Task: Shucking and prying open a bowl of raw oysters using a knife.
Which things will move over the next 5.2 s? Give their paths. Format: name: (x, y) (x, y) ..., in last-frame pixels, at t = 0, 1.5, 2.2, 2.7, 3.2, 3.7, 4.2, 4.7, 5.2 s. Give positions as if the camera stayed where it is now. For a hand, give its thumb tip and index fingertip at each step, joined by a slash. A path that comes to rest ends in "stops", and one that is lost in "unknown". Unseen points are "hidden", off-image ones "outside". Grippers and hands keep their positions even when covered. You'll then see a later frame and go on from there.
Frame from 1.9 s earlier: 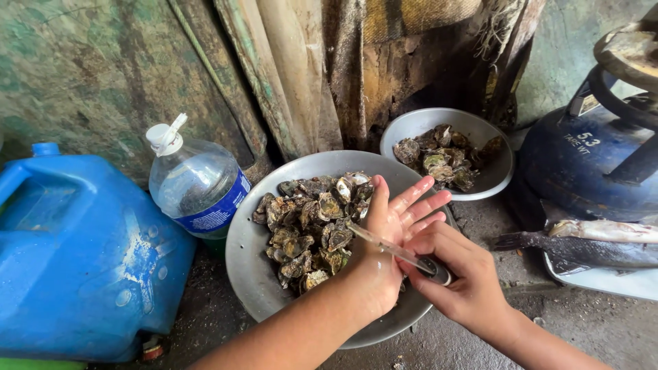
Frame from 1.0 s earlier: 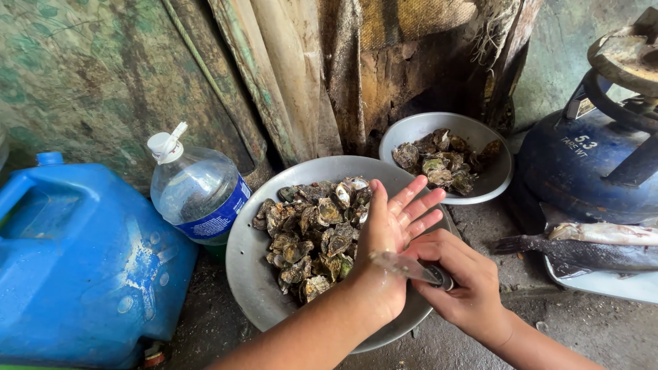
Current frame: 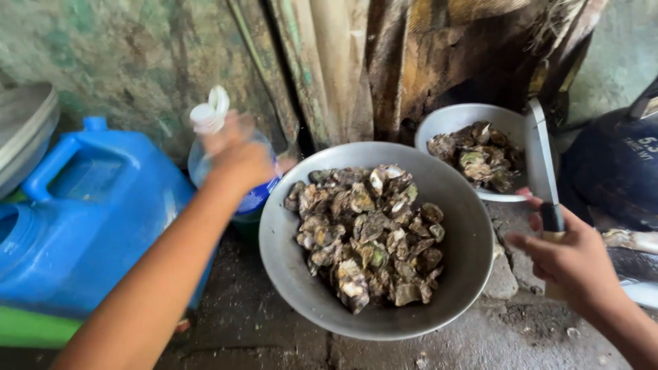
knife with wooden handle and black collar: (548, 197) (587, 180) (504, 218) (475, 208) (451, 219) (457, 220) (446, 230) (405, 228) (416, 228)
rough brown oyster: (352, 282) (349, 252) (363, 174) (347, 168) (344, 159) (338, 167) (314, 153) stops
left hand: (287, 164)/(261, 151) (362, 244)/(363, 249) (344, 157)/(371, 148) (340, 141)/(358, 141) (324, 136)/(356, 131) (298, 149)/(338, 135) (288, 140)/(310, 121) stops
right hand: (513, 239)/(521, 204) (556, 201)/(564, 229) (491, 243)/(509, 255) (502, 244)/(493, 207) (479, 261)/(472, 215) (478, 269)/(472, 228) (467, 265)/(470, 237) (420, 256)/(413, 226) (434, 241)/(431, 232)

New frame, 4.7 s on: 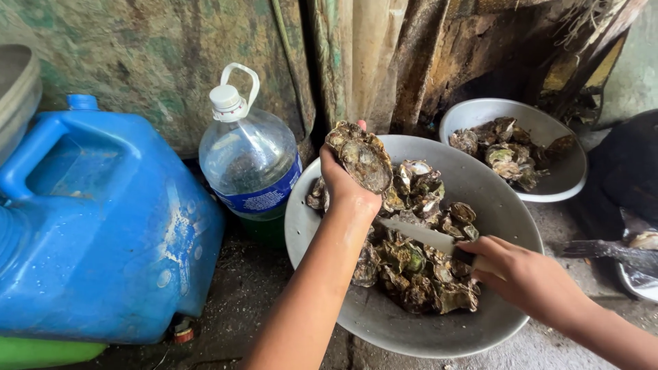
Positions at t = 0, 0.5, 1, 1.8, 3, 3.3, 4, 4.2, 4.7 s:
knife with wooden handle and black collar: (450, 245) (457, 244) (504, 257) (479, 242) (487, 269) (471, 256) (499, 259) (493, 254) (483, 260)
rough brown oyster: (359, 157) (358, 155) (357, 157) (387, 171) (372, 177) (404, 193) (379, 175) stops
left hand: (328, 139)/(353, 123) (327, 138)/(351, 121) (326, 138)/(351, 122) (354, 158)/(383, 138) (344, 161)/(370, 143) (375, 169)/(399, 157) (348, 158)/(369, 143) (345, 159)/(367, 143) (340, 159)/(364, 138)
right hand: (469, 276)/(459, 243) (480, 260)/(472, 249) (544, 270)/(534, 272) (526, 291)/(515, 244) (529, 291)/(507, 261) (503, 262)/(493, 259) (536, 296)/(524, 252) (541, 290)/(520, 257) (526, 303)/(514, 267)

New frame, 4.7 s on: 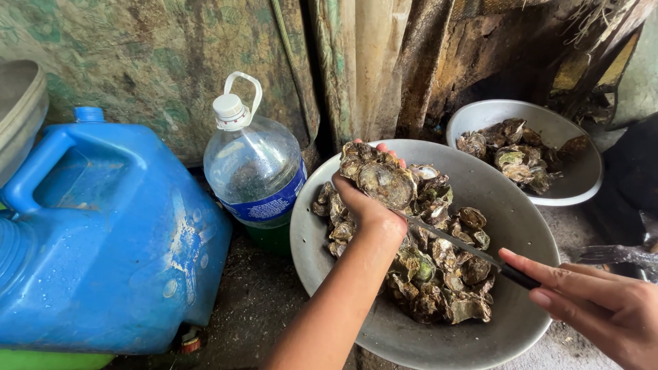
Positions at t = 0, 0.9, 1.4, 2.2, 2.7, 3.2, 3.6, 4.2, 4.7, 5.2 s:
knife with wooden handle and black collar: (488, 260) (484, 260) (444, 252) (446, 250) (472, 246) (454, 254) (445, 243) (459, 266) (465, 258) (477, 250)
rough brown oyster: (377, 177) (374, 172) (350, 165) (349, 162) (367, 156) (364, 167) (360, 164) (383, 179) (390, 174) (400, 170)
left hand: (340, 163)/(363, 141) (339, 155)/(361, 135) (314, 153)/(334, 129) (314, 152)/(334, 132) (327, 149)/(355, 131) (327, 155)/(345, 138) (326, 155)/(339, 137) (351, 165)/(362, 163) (394, 168)/(375, 158) (387, 164)/(381, 154)
right hand: (534, 302)/(521, 266) (532, 304)/(515, 264) (475, 305)/(461, 255) (471, 271)/(458, 246) (511, 265)/(488, 240) (479, 290)/(461, 251) (475, 299)/(456, 248) (472, 274)/(452, 292) (478, 266)/(471, 298) (501, 252)/(500, 279)

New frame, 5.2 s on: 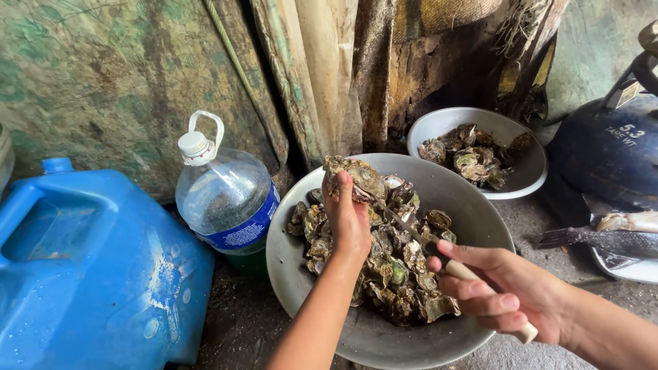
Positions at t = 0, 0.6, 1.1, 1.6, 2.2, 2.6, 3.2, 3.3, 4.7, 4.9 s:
knife with wooden handle and black collar: (424, 243) (430, 239) (470, 225) (479, 220) (470, 228) (461, 230) (437, 237) (438, 235) hidden hidden
left hand: (341, 175)/(339, 166) (355, 173)/(347, 161) (348, 166)/(342, 150) (358, 191)/(339, 148) (330, 177)/(353, 160) (316, 174)/(345, 159) (319, 161)/(339, 157) (318, 159)/(338, 156) unknown
right hand: (445, 241)/(446, 266) (435, 260)/(442, 279) (476, 243)/(478, 263) (484, 237)/(487, 257) (480, 250)/(489, 265) (480, 269)/(493, 246) (468, 272)/(448, 235) (470, 272)/(450, 230) unknown

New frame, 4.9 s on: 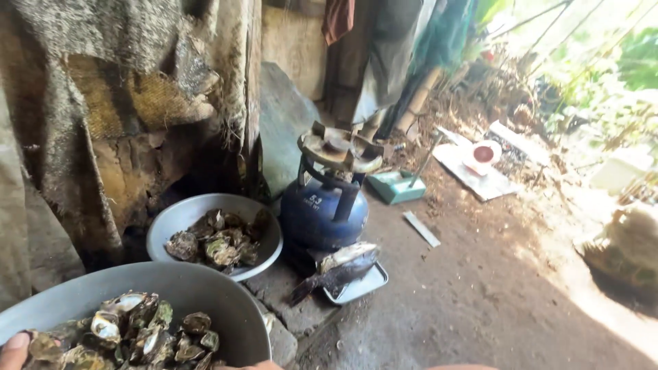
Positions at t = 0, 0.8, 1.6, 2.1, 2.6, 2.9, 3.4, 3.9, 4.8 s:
knife with wooden handle and black collar: hidden outside outside outside (198, 368) (214, 345) (198, 340) (192, 338) (192, 341)
rough brown oyster: hidden (55, 352) (79, 357) (84, 356) (89, 341) (59, 342) (66, 349) (77, 346) (79, 347)

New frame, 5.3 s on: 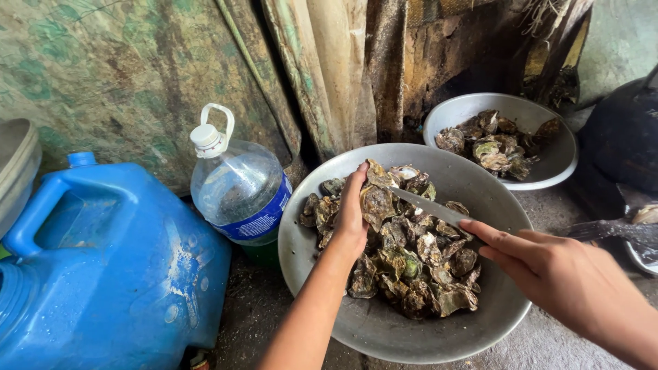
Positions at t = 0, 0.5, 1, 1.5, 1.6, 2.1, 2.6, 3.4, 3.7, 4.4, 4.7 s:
knife with wooden handle and black collar: (459, 221) (445, 219) (453, 232) (489, 198) (496, 190) (495, 206) (449, 216) (456, 242) (447, 247) (422, 251) (437, 244)
rough brown oyster: (377, 195) (380, 202) (380, 198) (371, 176) (378, 172) (385, 181) (360, 173) (365, 195) (371, 199) (359, 196) (360, 191)
left hand: (365, 168)/(371, 170) (362, 176)/(372, 180) (361, 174)/(372, 181) (388, 182)/(366, 167) (398, 193)/(365, 162) (390, 198)/(367, 142) (350, 161)/(328, 146) (339, 151)/(358, 156) (350, 155)/(365, 159) (337, 156)/(353, 158) (337, 148)/(355, 151)
right hand: (487, 262)/(465, 217) (473, 255)/(454, 216) (467, 241)/(452, 227) (516, 219)/(498, 201) (515, 211)/(503, 196) (505, 228)/(498, 206) (479, 247)/(467, 220) (490, 276)/(464, 241) (484, 280)/(455, 246) (454, 280)/(434, 255) (470, 280)/(443, 247)

